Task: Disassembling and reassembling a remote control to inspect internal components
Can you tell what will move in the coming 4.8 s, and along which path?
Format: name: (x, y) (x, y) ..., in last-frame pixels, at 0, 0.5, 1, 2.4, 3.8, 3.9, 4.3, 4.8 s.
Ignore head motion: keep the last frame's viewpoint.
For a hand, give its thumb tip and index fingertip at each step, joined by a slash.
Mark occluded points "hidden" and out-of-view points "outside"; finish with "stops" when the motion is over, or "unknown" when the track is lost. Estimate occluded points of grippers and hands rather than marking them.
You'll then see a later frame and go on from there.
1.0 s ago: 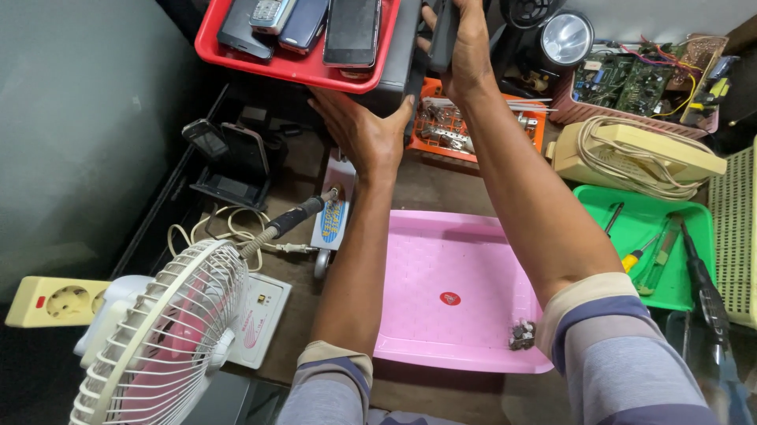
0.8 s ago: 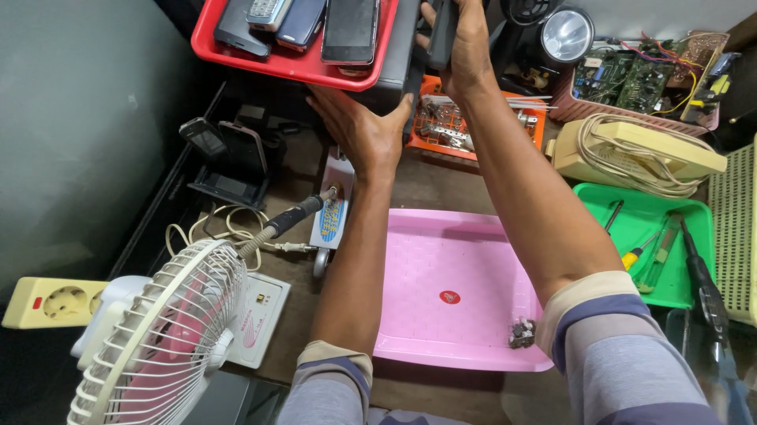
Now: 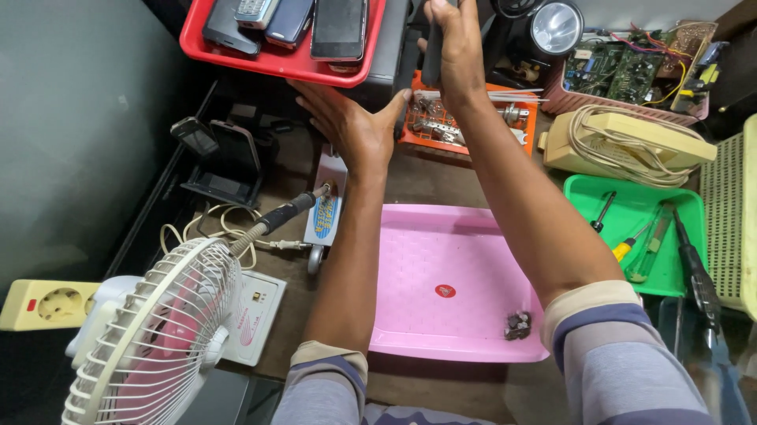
gray remote control: (434, 38) (456, 127) (486, 204) (493, 229) (413, 149) (410, 158) (410, 161) (415, 150)
left hand: (411, 91)/(301, 81) (437, 166)/(430, 139) (466, 234)/(470, 201) (469, 271)/(464, 221) (406, 240)/(391, 203) (408, 239)/(392, 204) (419, 185)/(395, 171) (425, 178)/(398, 144)
right hand: (439, 7)/outside (447, 123)/(457, 118) (487, 222)/(498, 186) (518, 214)/(530, 179) (428, 123)/(429, 104) (429, 124)/(431, 105) (438, 125)/(442, 118) (442, 175)/(443, 169)

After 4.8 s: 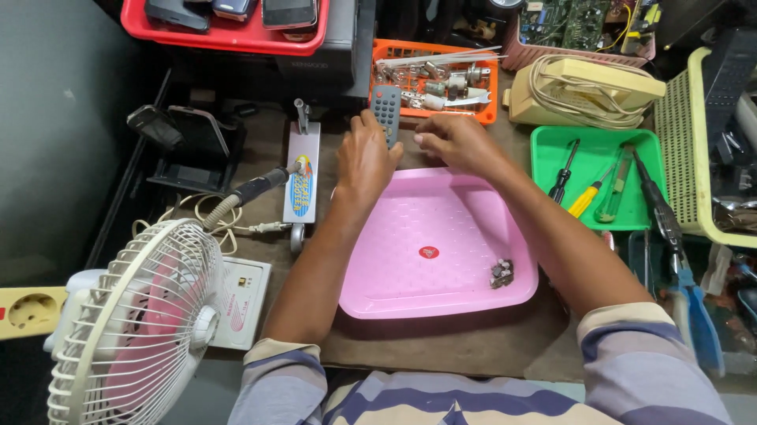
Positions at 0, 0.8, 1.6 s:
gray remote control: (384, 120) (403, 29) (395, 20)
left hand: (398, 148)/(367, 116) (384, 183)/(361, 155) (376, 225)/(364, 206)
right hand: (414, 141)/(414, 136) (406, 34)/(409, 28) (398, 24)/(403, 22)

